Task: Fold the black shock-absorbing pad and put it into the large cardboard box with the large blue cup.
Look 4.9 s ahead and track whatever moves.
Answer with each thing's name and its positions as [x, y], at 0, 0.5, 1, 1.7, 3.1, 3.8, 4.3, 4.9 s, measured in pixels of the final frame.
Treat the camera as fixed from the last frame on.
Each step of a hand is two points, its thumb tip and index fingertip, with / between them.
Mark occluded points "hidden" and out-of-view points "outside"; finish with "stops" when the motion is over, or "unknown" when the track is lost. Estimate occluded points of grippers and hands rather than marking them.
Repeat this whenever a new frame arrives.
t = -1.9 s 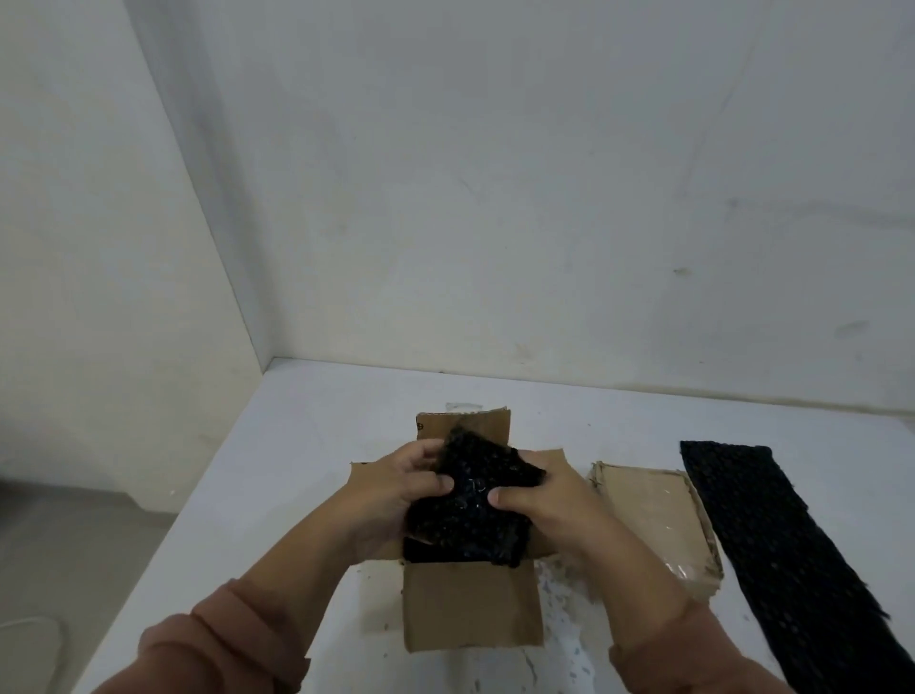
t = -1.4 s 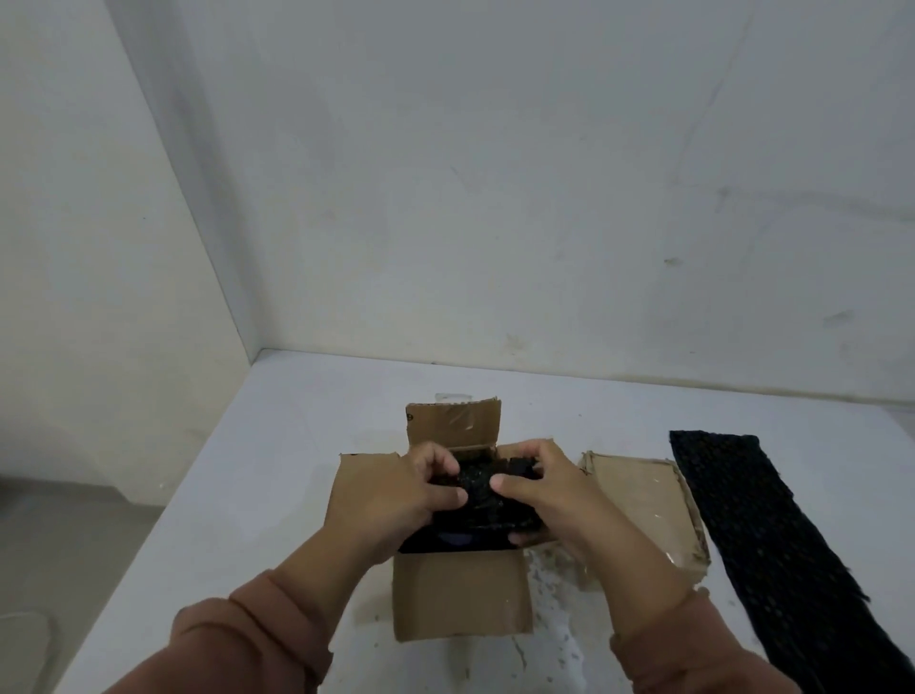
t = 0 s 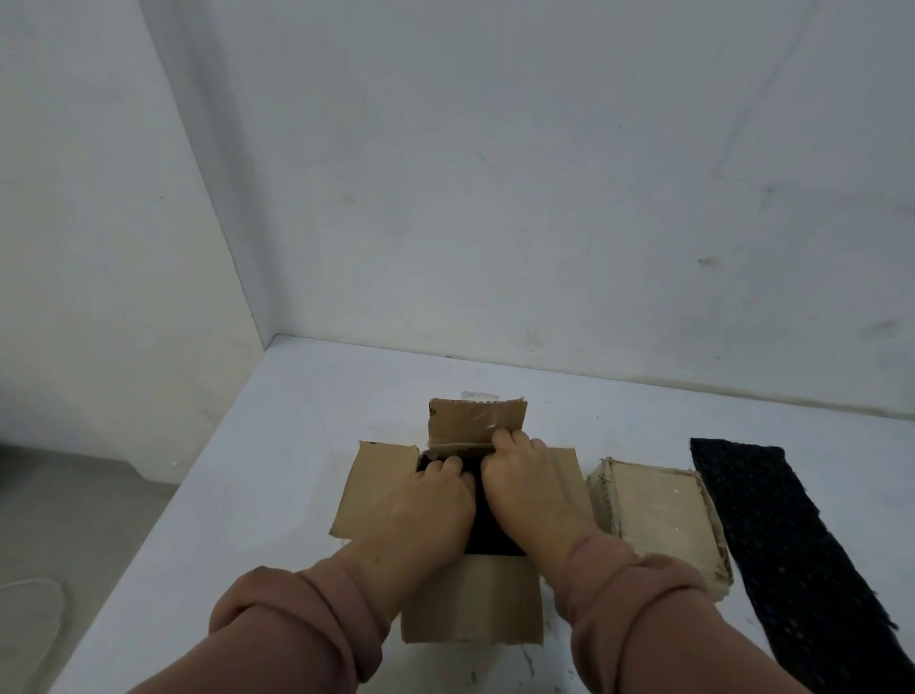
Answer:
long black bubble-wrap pad: [798, 561] [798, 561] [798, 561] [735, 619] [464, 389] [467, 424] [477, 450] [469, 477]
left hand: [460, 497]/[467, 470] [473, 506]/[474, 480] [753, 579]/[773, 571] [833, 612]/[811, 609] [449, 356]/[411, 343] [419, 463]/[433, 428] [371, 396]/[443, 452] [431, 456]/[432, 463]
right hand: [508, 519]/[504, 510] [494, 499]/[488, 480] [807, 577]/[784, 559] [845, 668]/[837, 673] [556, 380]/[570, 313] [521, 457]/[511, 418] [536, 464]/[520, 466] [524, 481]/[512, 467]

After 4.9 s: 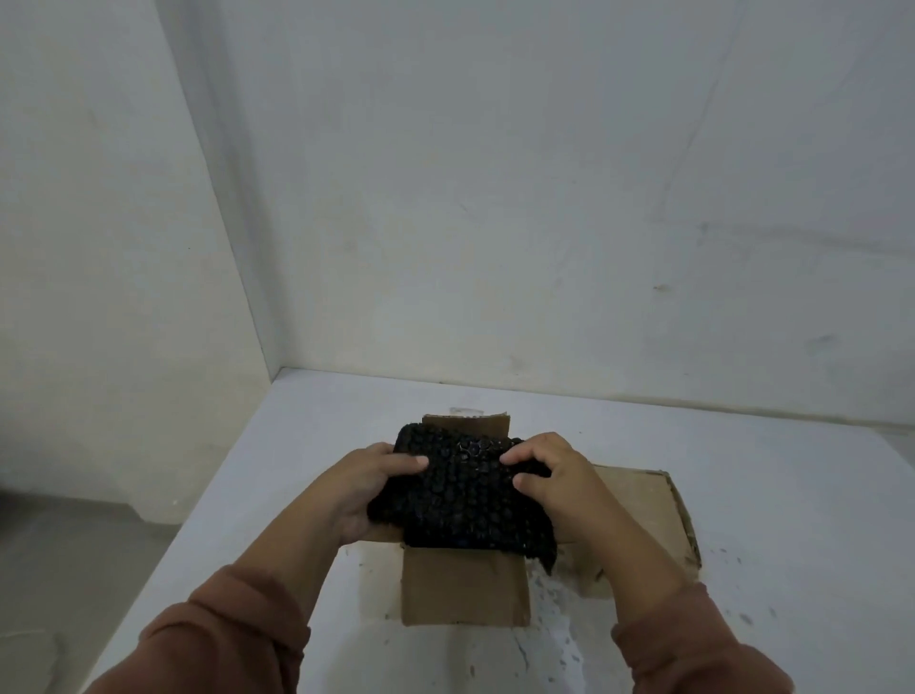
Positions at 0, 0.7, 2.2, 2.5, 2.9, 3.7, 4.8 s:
left hand: [428, 456]/[429, 464] [456, 484]/[455, 446] [447, 525]/[445, 484] [430, 519]/[434, 486] [429, 507]/[440, 465] [459, 516]/[441, 496] [445, 517]/[445, 496]
right hand: [509, 475]/[498, 461] [488, 450]/[489, 446] [483, 518]/[464, 480] [474, 524]/[466, 458] [469, 520]/[465, 460] [483, 548]/[474, 493] [496, 522]/[483, 504]

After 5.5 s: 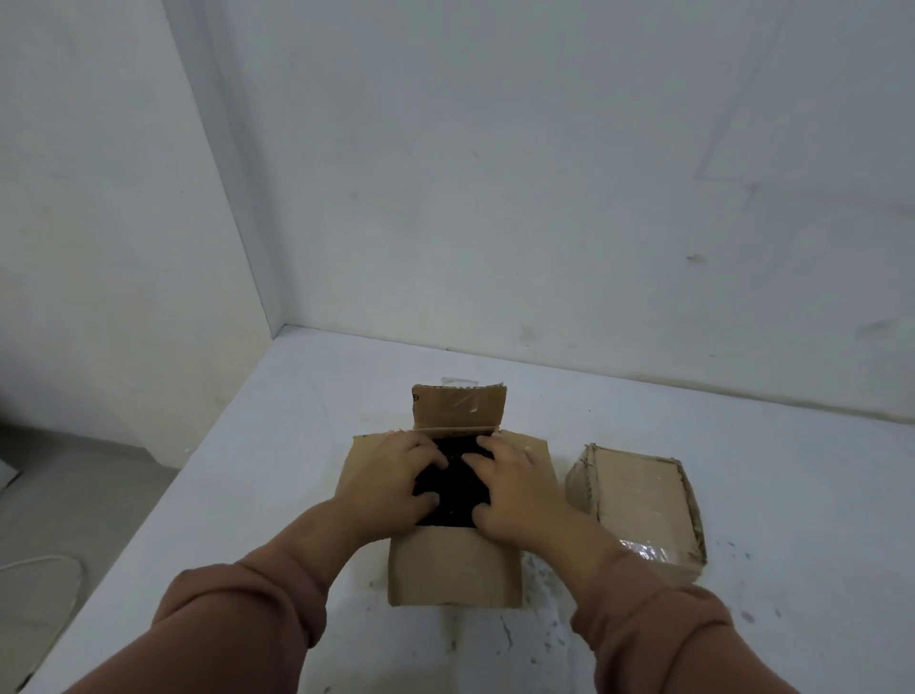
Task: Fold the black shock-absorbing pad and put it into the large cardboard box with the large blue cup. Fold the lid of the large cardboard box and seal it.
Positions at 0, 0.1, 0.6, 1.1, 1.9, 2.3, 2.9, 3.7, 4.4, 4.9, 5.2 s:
long black bubble-wrap pad: [456, 482] [465, 509] [465, 509] [465, 509] hidden hidden hidden hidden hidden hidden hidden
large cardboard box with flaps: [455, 532] [456, 527] [458, 516] [458, 500] [456, 504] [457, 497] [459, 493] [456, 496] [466, 488] stops
left hand: [441, 497]/[448, 459] [414, 475]/[412, 440] [369, 447]/[370, 426] [448, 484]/[456, 469] [418, 539]/[433, 513] [411, 510]/[416, 492] [409, 481]/[397, 461] [410, 473]/[409, 453] [407, 482]/[435, 450] [410, 474]/[434, 445] [449, 474]/[437, 446]
right hand: [472, 502]/[464, 445] [492, 481]/[493, 430] [529, 458]/[534, 428] [455, 470]/[467, 448] [471, 513]/[467, 513] [474, 537]/[475, 493] [473, 487]/[509, 440] [484, 516]/[482, 504] [470, 548]/[464, 530] [481, 540]/[478, 532] [479, 539]/[464, 508]

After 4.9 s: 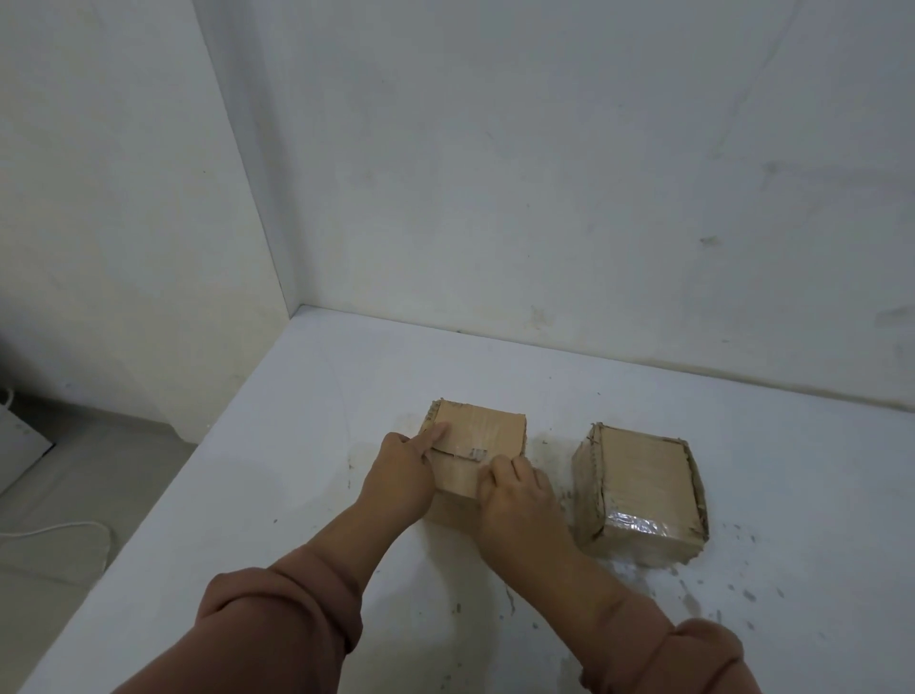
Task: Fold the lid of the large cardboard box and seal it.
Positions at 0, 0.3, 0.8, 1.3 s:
left hand: [419, 445]/[442, 419] [456, 446]/[445, 419] [442, 447]/[442, 420] [441, 441]/[441, 410]
right hand: [486, 508]/[483, 500] [483, 506]/[471, 478] [492, 509]/[495, 481] [510, 504]/[499, 474]

